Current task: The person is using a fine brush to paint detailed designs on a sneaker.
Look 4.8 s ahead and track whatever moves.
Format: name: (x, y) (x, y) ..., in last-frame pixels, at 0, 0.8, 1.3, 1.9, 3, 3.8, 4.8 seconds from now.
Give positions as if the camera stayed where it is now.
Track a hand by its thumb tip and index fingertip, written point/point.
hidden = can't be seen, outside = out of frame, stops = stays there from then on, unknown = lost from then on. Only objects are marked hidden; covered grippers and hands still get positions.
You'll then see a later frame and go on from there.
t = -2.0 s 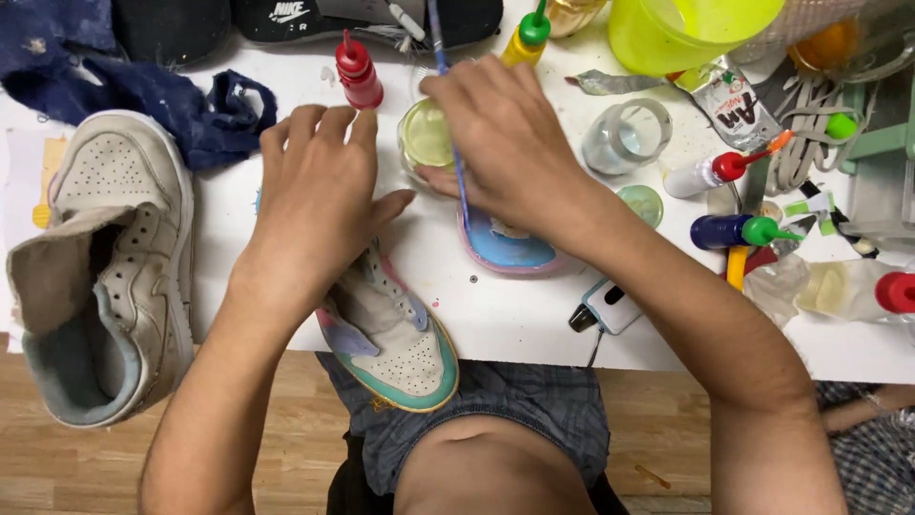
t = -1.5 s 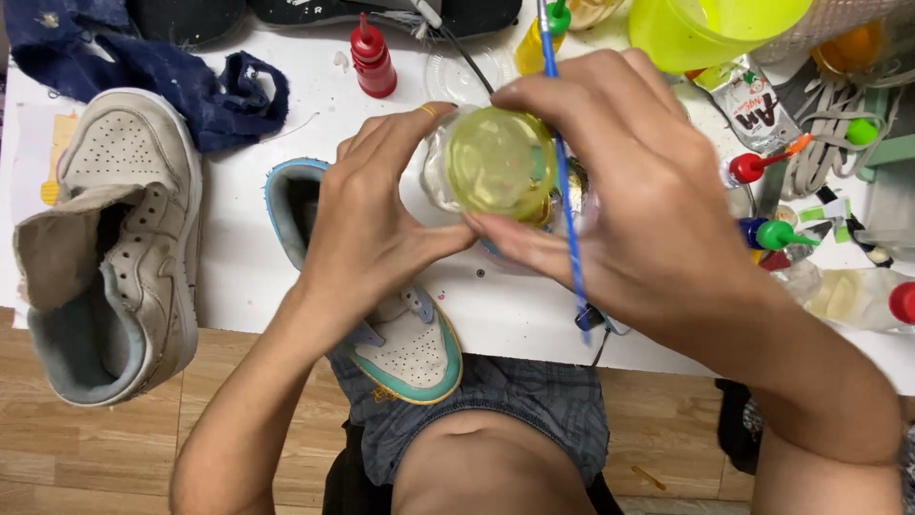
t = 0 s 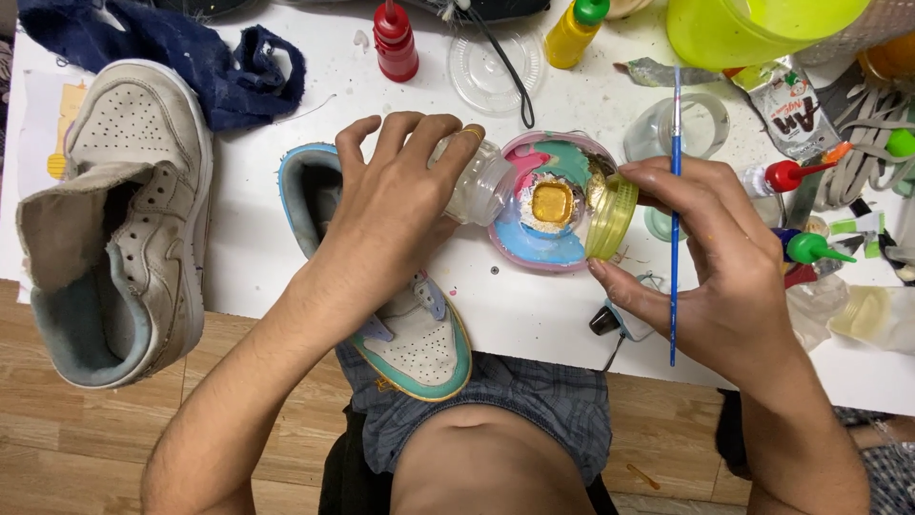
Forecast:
multicolored painted sneaker: (393, 312) (393, 312) (393, 312) (393, 312) (363, 269) stops
blue fine paintbrush: (675, 222) (552, 156) (559, 136) (582, 218) (566, 213) (582, 216) (599, 214)
small clear jar: (472, 180) (464, 162) (437, 126) (431, 134) stops
yellow-green jar lid: (612, 217) (508, 164) (449, 103) (436, 118) (428, 116) stops
left hand: (427, 219)/(475, 133) (475, 217)/(468, 108) (447, 172)/(433, 79) (433, 179)/(432, 95) (408, 272)/(384, 251) (401, 257)/(384, 257) (399, 258)/(385, 260)
right hand: (594, 255)/(630, 174) (502, 212)/(504, 124) (508, 114)/(547, 47) (531, 209)/(536, 211) (522, 204)/(527, 209) (534, 210)/(532, 209) (550, 206)/(544, 207)

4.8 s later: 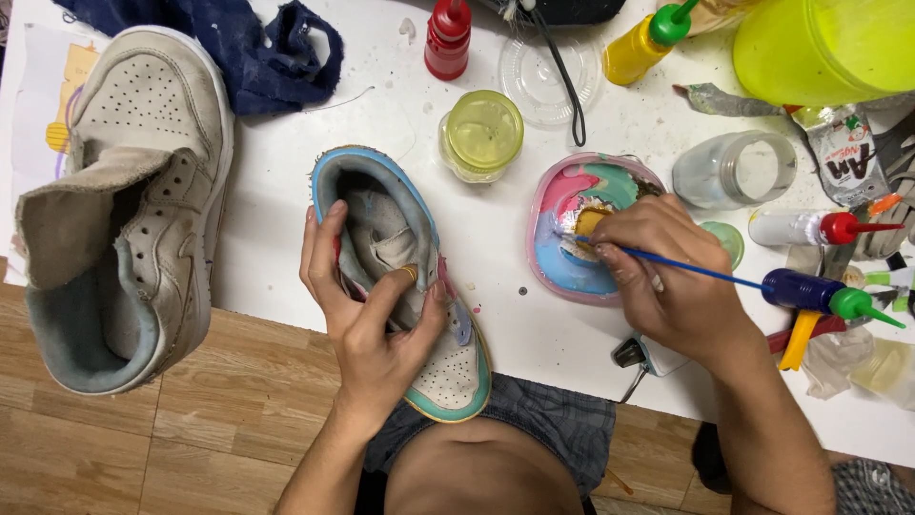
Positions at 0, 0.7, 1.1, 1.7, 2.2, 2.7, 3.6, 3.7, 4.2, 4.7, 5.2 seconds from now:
blue fine paintbrush: (661, 260) (652, 271) (653, 264) (647, 256) (649, 261) (643, 259) (635, 278) (645, 261) (644, 275) (655, 282) (657, 284)
right hand: (607, 244)/(598, 242) (596, 259)/(585, 259) (596, 253)/(588, 249) (593, 238)/(582, 236) (597, 247)/(581, 241) (596, 242)/(583, 239) (586, 261)/(573, 260) (595, 249)/(585, 238) (595, 261)/(579, 248) (604, 267)/(594, 250) (607, 268)/(598, 254)

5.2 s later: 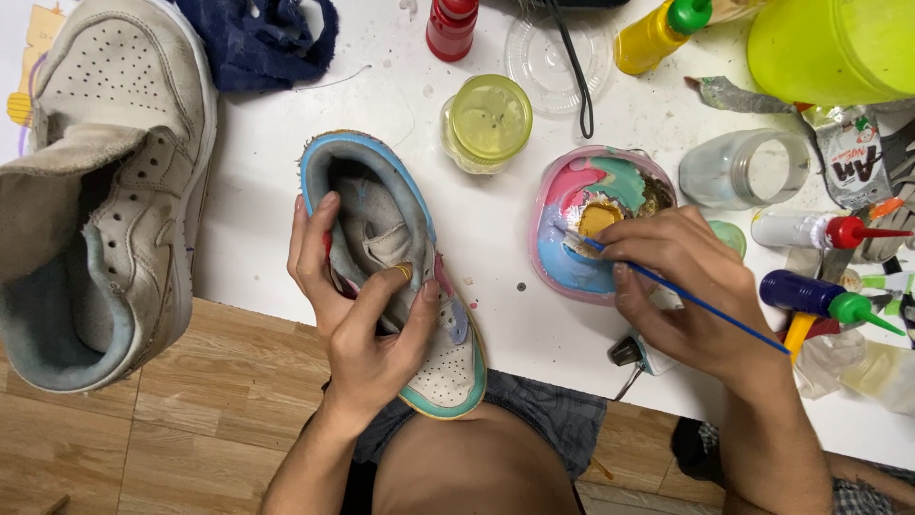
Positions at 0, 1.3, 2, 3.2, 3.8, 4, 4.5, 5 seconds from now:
multicolored painted sneaker: (392, 276) (376, 303) (382, 304) (389, 299) stops
blue fine paintbrush: (669, 288) (705, 245) (563, 376) (569, 389) (567, 405) (553, 414) (506, 435) (501, 433)
left hand: (427, 278)/(413, 282) (350, 330)/(365, 323) (364, 345)/(375, 330) (376, 341)/(373, 333) (381, 339)/(374, 335) (383, 337)/(378, 334) stops
right hand: (617, 268)/(608, 254) (707, 243)/(706, 241) (509, 384)/(506, 377) (511, 390)/(505, 382) (510, 409)/(507, 397) (499, 416)/(495, 400) (481, 443)/(478, 419) (475, 436)/(473, 415)

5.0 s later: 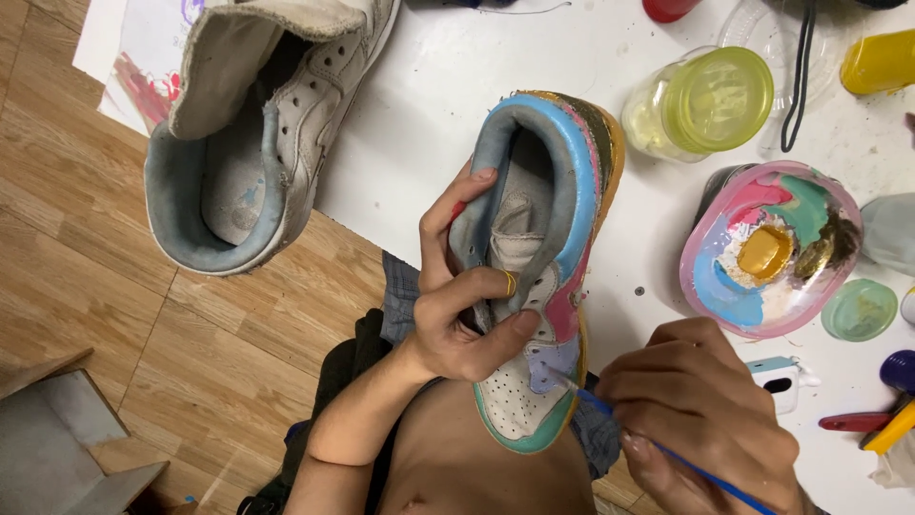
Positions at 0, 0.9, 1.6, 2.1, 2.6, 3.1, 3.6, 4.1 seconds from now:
blue fine paintbrush: (661, 446) (660, 448) (664, 438) (680, 438) (693, 438) (698, 441) (705, 439) (697, 436)
right hand: (629, 440)/(622, 415) (632, 444)/(625, 418) (638, 438)/(635, 417) (656, 434)/(646, 411) (664, 428)/(650, 404) (669, 438)/(658, 419) (664, 433)/(649, 409) (667, 428)/(653, 413)

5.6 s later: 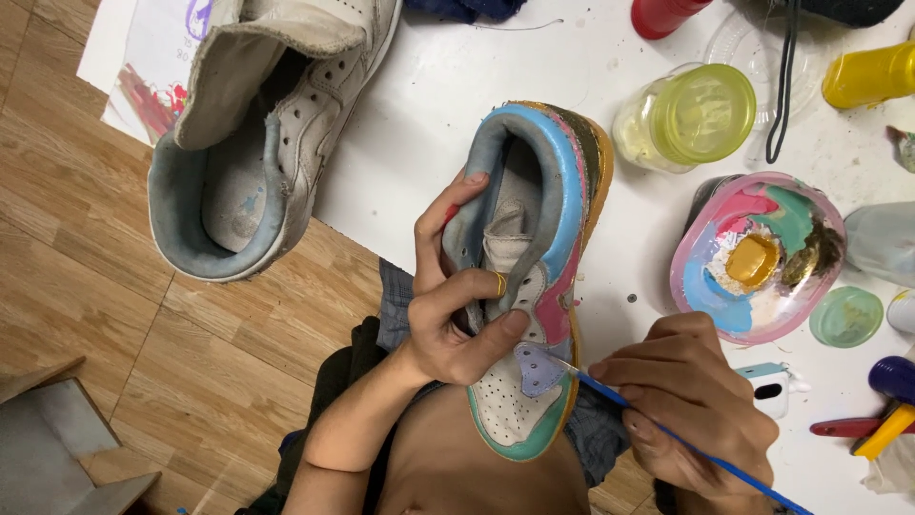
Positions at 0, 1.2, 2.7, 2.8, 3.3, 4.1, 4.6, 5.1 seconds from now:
blue fine paintbrush: (672, 435) (647, 437) (634, 453) (644, 449) (649, 445) stops
right hand: (628, 421)/(622, 395) (616, 430)/(614, 403) (610, 443)/(609, 424) (624, 448)/(624, 426) (624, 441)/(626, 422) (635, 448)/(625, 418) (635, 448)/(629, 428) (644, 453)/(639, 425)

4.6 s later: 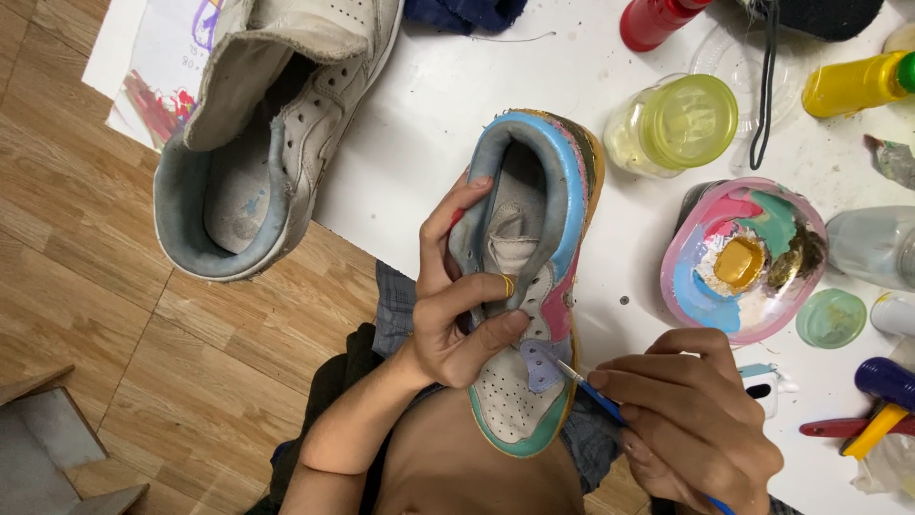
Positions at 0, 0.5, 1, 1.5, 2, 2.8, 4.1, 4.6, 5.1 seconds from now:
blue fine paintbrush: (639, 435) (642, 435) (632, 448) (644, 443) (662, 444) outside (846, 324) (881, 333) (780, 420)
left hand: (518, 311)/(515, 302) (516, 310)/(513, 304) (515, 311)/(512, 304) (515, 311)/(514, 302) (514, 311)/(515, 301) (499, 308)/(503, 294) stops
right hand: (628, 440)/(623, 422) (637, 444)/(632, 418) (614, 450)/(618, 431) (614, 435)/(622, 419) (625, 435)/(627, 411) (861, 349)/(872, 352) (791, 287)/(799, 287) (814, 291)/(827, 292) (739, 411)/(740, 397)

